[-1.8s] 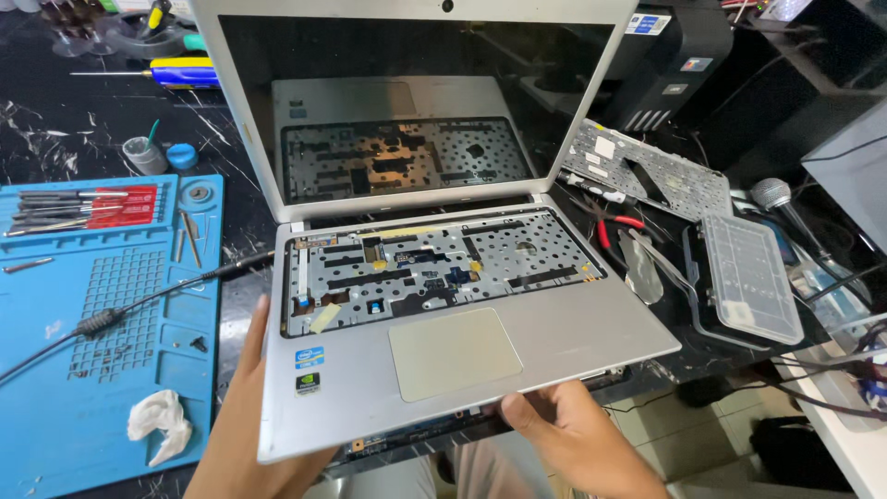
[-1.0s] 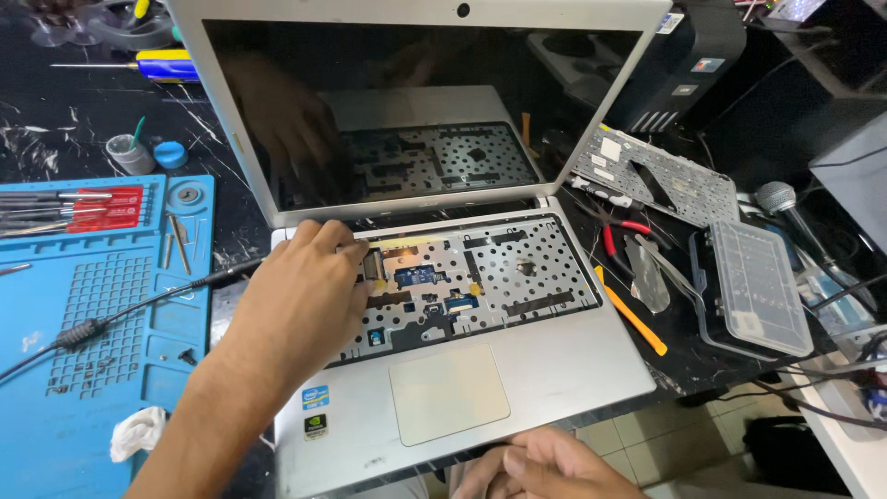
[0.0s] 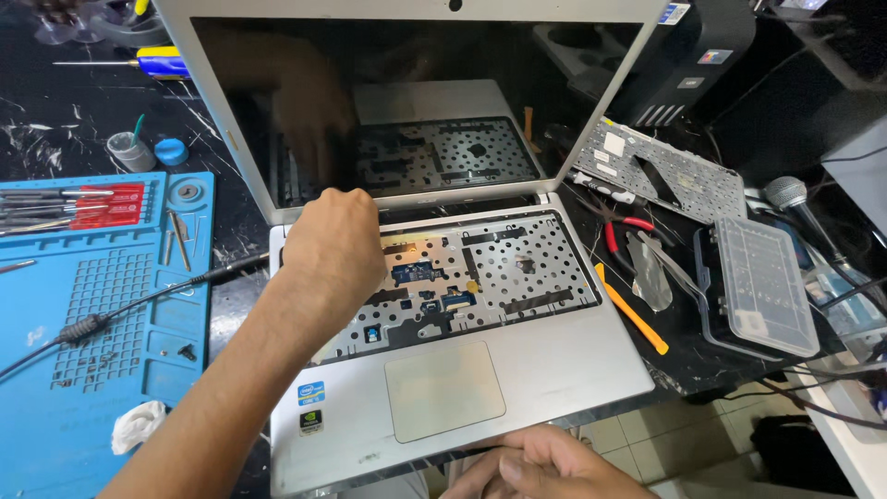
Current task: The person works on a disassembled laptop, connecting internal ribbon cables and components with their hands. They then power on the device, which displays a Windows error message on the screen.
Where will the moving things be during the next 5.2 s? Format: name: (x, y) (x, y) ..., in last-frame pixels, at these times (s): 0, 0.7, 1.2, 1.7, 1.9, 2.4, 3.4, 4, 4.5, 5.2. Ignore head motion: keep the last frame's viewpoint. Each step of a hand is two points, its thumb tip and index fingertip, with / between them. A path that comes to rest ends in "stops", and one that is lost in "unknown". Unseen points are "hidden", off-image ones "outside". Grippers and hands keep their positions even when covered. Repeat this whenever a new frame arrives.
short black ribbon cable: hidden hidden hidden (367, 264) (362, 263) (350, 260) (354, 254) stops
left hand: (376, 257)/(370, 235) (339, 272)/(407, 236) (340, 265)/(372, 270) (342, 265)/(371, 264) (343, 271)/(368, 265) (341, 286)/(355, 273) (339, 281)/(352, 267) (346, 288)/(358, 271) (347, 286)/(358, 267) (345, 294)/(362, 272)
right hand: (496, 461)/(453, 489) (516, 463)/(453, 464) (522, 459)/(456, 460) (500, 489)/(456, 467) (436, 318)/(414, 304) (385, 246)/(354, 248) (384, 235)/(367, 249) (400, 237)/(384, 249) (387, 243)/(367, 250) (387, 247)/(375, 253)

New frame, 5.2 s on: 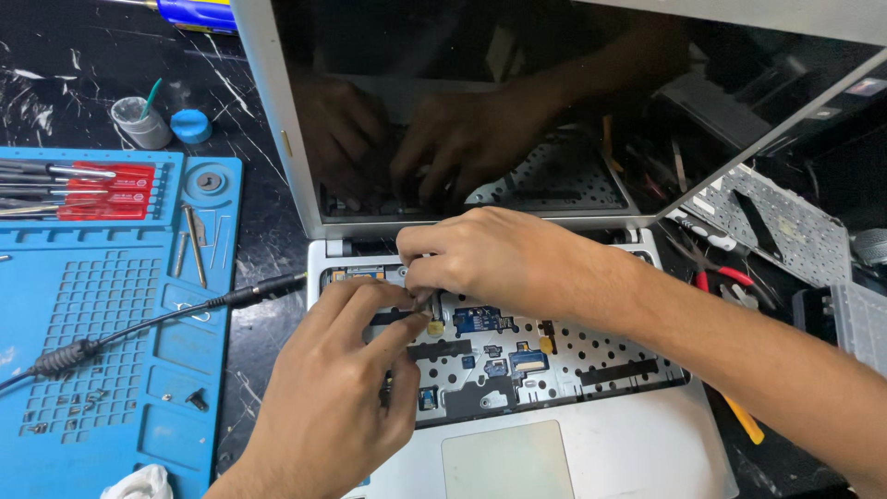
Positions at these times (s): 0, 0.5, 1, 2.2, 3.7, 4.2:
right hand: (448, 281)/(436, 291) (457, 277)/(439, 289) (453, 287)/(439, 287) (458, 308)/(442, 300) (452, 293)/(444, 294) (443, 294)/(433, 295)

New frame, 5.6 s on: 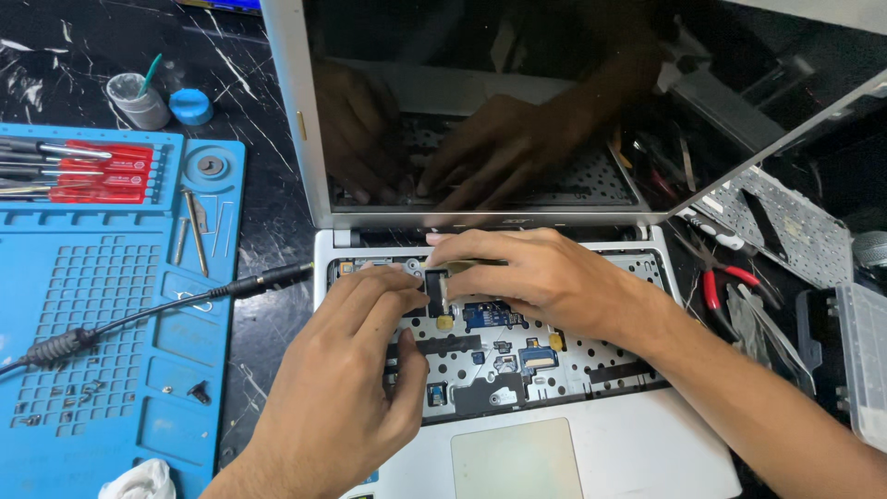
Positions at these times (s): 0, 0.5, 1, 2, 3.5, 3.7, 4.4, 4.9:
left hand: (410, 337)/(423, 303) (409, 337)/(423, 305) (469, 396)/(438, 306) outside/(747, 465) (728, 495)/(742, 456) outside/(707, 469) (373, 259)/(395, 255) (422, 306)/(436, 291)
right hand: (476, 281)/(454, 295) (486, 272)/(456, 293) (455, 314)/(449, 306) (455, 291)/(447, 301) (462, 290)/(446, 299) (460, 287)/(445, 296) (440, 276)/(443, 292) (447, 276)/(457, 279)

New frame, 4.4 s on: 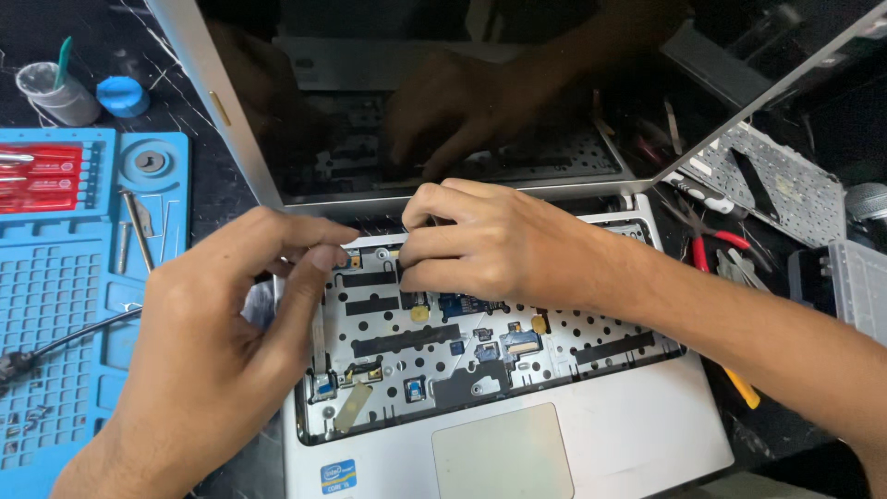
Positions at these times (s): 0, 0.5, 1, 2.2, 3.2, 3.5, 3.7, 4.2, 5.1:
short black ribbon cable: (409, 294) (407, 279) (413, 282) (408, 275) (408, 277) (409, 277) (411, 278) (413, 278) hidden
left hand: (324, 251)/(350, 244) (386, 297)/(402, 279) (389, 283)/(379, 292) (393, 290)/(382, 300) (392, 294)/(399, 280) (394, 292)/(402, 277) (402, 293)/(385, 287) (401, 281)/(399, 276) (419, 264)/(403, 281)
right hand: (407, 262)/(410, 280) (415, 262)/(424, 264) (451, 285)/(456, 275) (445, 295)/(441, 276) (446, 293)/(438, 274) (448, 294)/(438, 272) (446, 294)/(439, 273) (448, 293)/(441, 271) (458, 280)/(450, 263)

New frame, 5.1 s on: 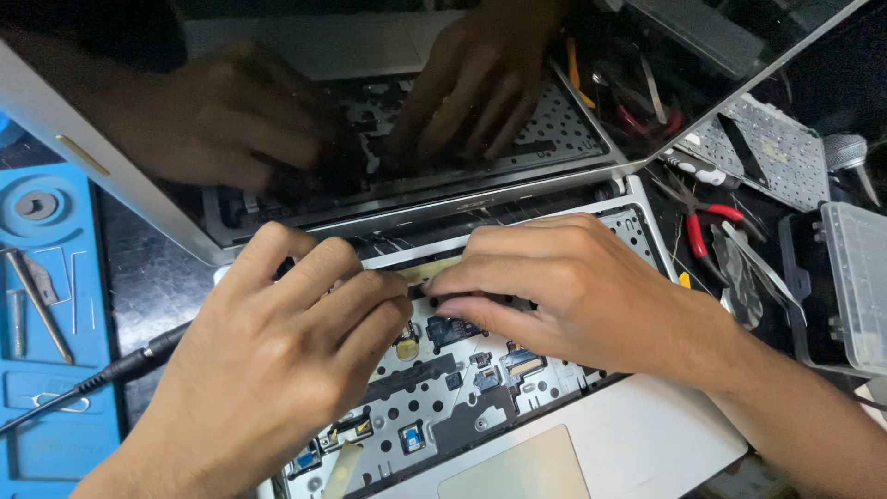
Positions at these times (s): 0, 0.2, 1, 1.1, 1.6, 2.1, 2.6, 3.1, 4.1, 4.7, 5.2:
left hand: (399, 299)/(382, 319) (400, 294)/(389, 308) (409, 301)/(398, 321) (404, 299)/(396, 323) (401, 301)/(406, 299) (403, 292)/(394, 317) (371, 340)/(414, 313) (391, 330)/(405, 326) (178, 339)/(197, 283) (179, 424)/(194, 374) outside
right hand: (447, 310)/(434, 290) (445, 309)/(437, 292) (476, 264)/(460, 250) (474, 265)/(457, 246) (467, 252)/(458, 240) (467, 252)/(454, 244) (466, 256)/(455, 237) (462, 259)/(453, 240) (408, 387)/(383, 335) (319, 495)/(304, 460) outside/(273, 473)

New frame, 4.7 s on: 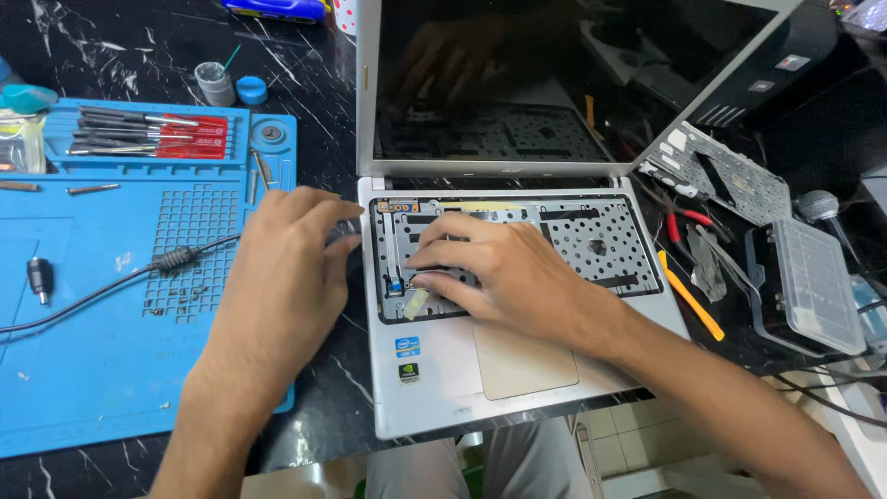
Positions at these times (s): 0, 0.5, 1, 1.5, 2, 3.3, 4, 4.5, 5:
left hand: (347, 240)/(360, 215) (349, 290)/(362, 277) (356, 296)/(375, 283) (354, 303)/(376, 288) (356, 303)/(375, 285) (353, 306)/(381, 260) (341, 247)/(378, 234) (352, 249)/(381, 239) (362, 261)/(388, 267)
right hand: (420, 280)/(411, 267) (387, 288)/(389, 279) (384, 280)/(392, 276) (388, 281)/(394, 273) (387, 278)/(395, 273) (394, 282)/(396, 273) (393, 279)/(397, 268) (393, 281)/(398, 269) (410, 294)/(404, 278)

